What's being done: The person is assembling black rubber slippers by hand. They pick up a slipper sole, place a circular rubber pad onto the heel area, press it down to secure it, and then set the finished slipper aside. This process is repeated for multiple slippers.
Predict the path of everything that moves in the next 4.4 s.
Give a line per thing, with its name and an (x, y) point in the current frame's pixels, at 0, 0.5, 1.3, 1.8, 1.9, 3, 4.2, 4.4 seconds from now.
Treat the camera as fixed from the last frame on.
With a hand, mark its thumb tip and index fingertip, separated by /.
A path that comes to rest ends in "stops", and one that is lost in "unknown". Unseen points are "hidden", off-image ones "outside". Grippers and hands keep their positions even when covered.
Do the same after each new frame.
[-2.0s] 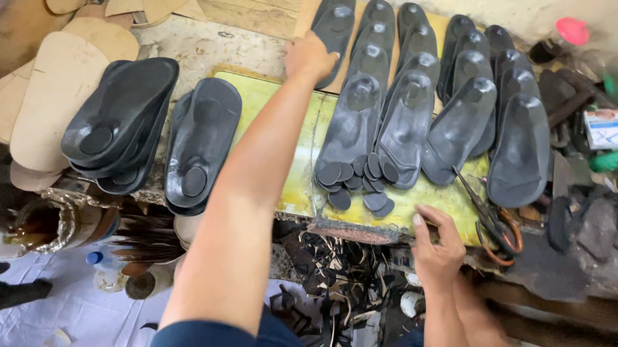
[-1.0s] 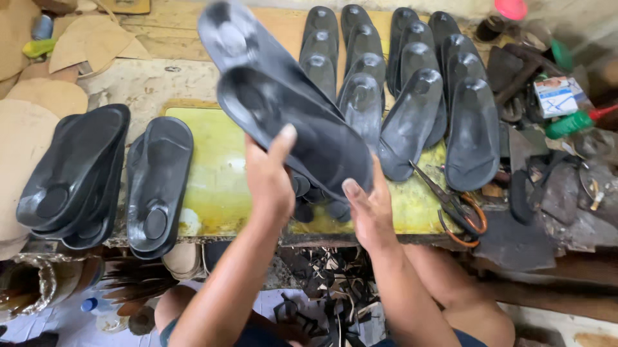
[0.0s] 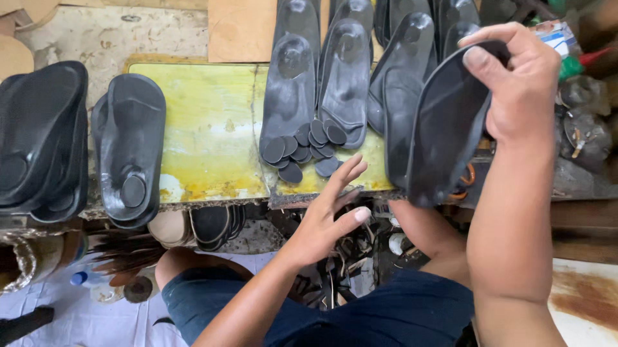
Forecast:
black rubber slipper sole: (450, 120) (249, 181) (318, 141) (337, 146) (338, 147) (334, 146) (308, 148) (302, 132)
round black rubber pad: hidden hidden (355, 196) (327, 213) (327, 214) (326, 208) (317, 209) (296, 210)
left hand: (363, 209)/(359, 156) (215, 195)/(274, 179) (286, 147)/(328, 144) (299, 145)/(333, 148) (299, 146)/(334, 149) (303, 152)/(349, 155) (277, 171)/(300, 158) (257, 169)/(271, 144)
right hand: (466, 53)/(469, 41) (335, 139)/(339, 121) (363, 192)/(368, 180) (326, 202)/(322, 203) (326, 202)/(322, 203) (334, 207)/(330, 200) (305, 209)/(338, 169) (312, 213)/(323, 173)

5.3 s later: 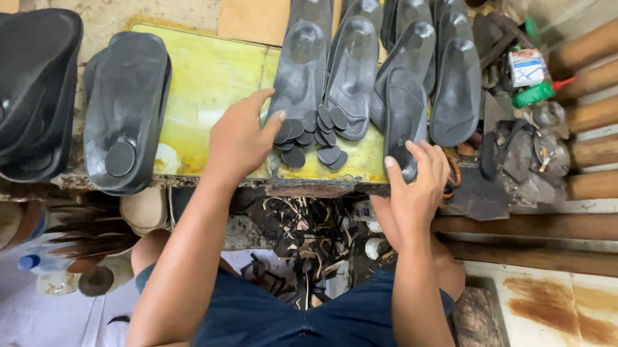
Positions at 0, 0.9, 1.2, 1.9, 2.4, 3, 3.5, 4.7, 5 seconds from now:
black rubber slipper sole: (406, 120) (304, 273) (292, 221) (317, 215) (338, 222) (307, 186) (319, 166) stops
round black rubber pad: hidden hidden hidden (372, 217) (399, 177) (390, 193) (319, 232) stops
left hand: (283, 115)/(274, 91) (286, 261)/(342, 259) (260, 201)/(310, 192) (285, 202)/(298, 181) (229, 208)/(305, 205) (274, 209)/(330, 216) (294, 196)/(327, 190) (288, 198)/(323, 193) (287, 198)/(325, 194)
right hand: (390, 160)/(409, 142) (361, 211)/(351, 174) (343, 125)/(332, 109) (379, 211)/(384, 197) (406, 169)/(410, 161) (400, 189)/(413, 183) (322, 217)/(317, 218) (318, 218)/(317, 223) (317, 218)/(313, 221)

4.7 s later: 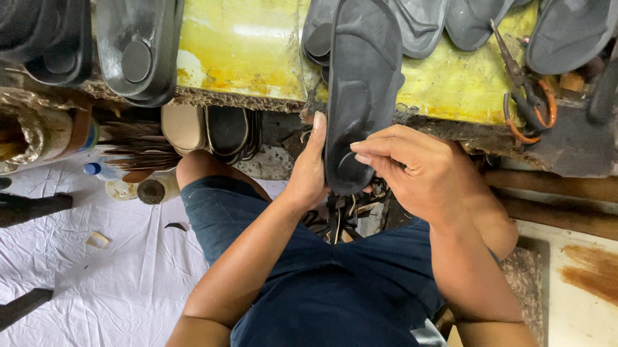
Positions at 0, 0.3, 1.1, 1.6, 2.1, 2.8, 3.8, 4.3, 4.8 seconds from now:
black rubber slipper sole: (362, 92) (363, 92) (353, 92) (354, 85) (344, 91) outside outside stops
round black rubber pad: (351, 166) (350, 166) (347, 162) (350, 158) (345, 157) (186, 87) (119, 32) stops
black rubber slipper sole: (319, 12) (319, 12) (319, 12) (319, 12) (319, 12) (319, 12) (319, 12) outside outside
pile of round black rubber pads: (320, 46) (320, 46) (320, 46) (320, 46) (320, 46) (320, 46) (338, 50) (373, 45) (372, 54)
left hand: (321, 122)/(365, 120) (321, 122)/(367, 122) (314, 113)/(356, 115) (315, 114)/(354, 108) (309, 123)/(339, 131) (145, 30)/outside outside outside outside
right hand: (355, 148)/(353, 153) (353, 147)/(349, 150) (362, 162)/(412, 115) (338, 165)/(387, 101) (346, 160)/(375, 106) (389, 133)/(383, 110) (319, 64)/(327, 32) (354, 57)/(366, 28) (340, 73)/(354, 44)

